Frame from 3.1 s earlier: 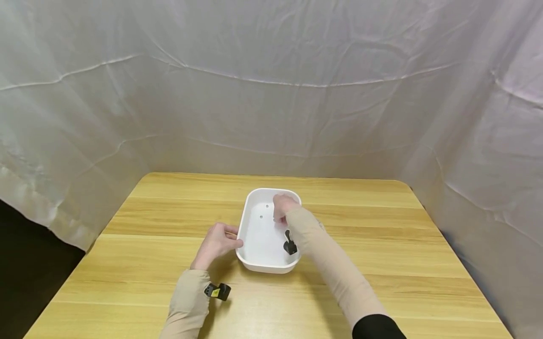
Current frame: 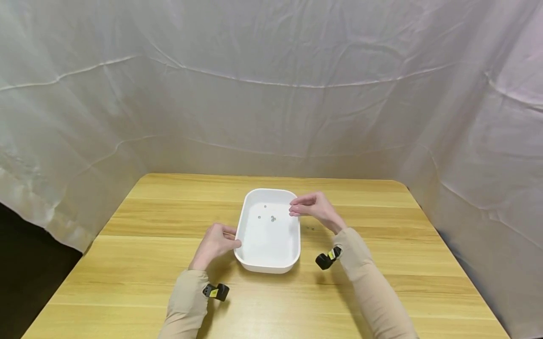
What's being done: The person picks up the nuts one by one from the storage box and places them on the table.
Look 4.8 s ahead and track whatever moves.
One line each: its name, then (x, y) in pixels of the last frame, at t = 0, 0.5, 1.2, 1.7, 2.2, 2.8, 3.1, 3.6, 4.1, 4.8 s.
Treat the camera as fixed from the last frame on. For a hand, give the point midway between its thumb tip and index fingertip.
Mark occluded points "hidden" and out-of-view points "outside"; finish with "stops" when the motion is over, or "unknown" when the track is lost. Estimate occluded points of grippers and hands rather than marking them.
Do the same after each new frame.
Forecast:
small metal nut: (290, 211) (301, 215) (311, 220) (318, 223) (318, 226) stops
right hand: (294, 207) (306, 210) (316, 215) (321, 220) (320, 223) (320, 226) stops

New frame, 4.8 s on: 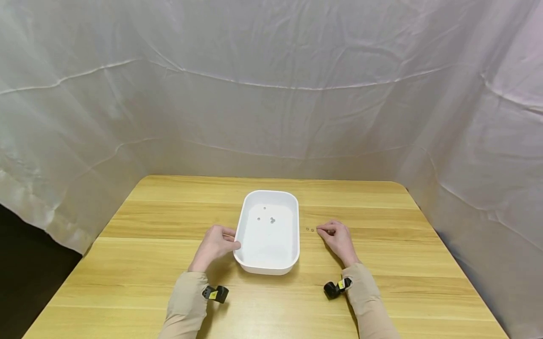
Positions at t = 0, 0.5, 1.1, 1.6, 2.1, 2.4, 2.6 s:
right hand: (318, 230) (318, 230) (324, 222) (331, 215) (327, 208) (316, 204) (309, 204)

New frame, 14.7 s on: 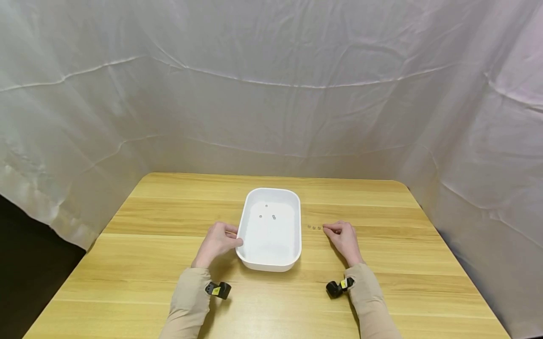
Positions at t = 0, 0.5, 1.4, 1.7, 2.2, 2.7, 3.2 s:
right hand: (324, 227) (324, 227) (326, 222) (326, 220) (327, 215) (325, 211) (315, 207)

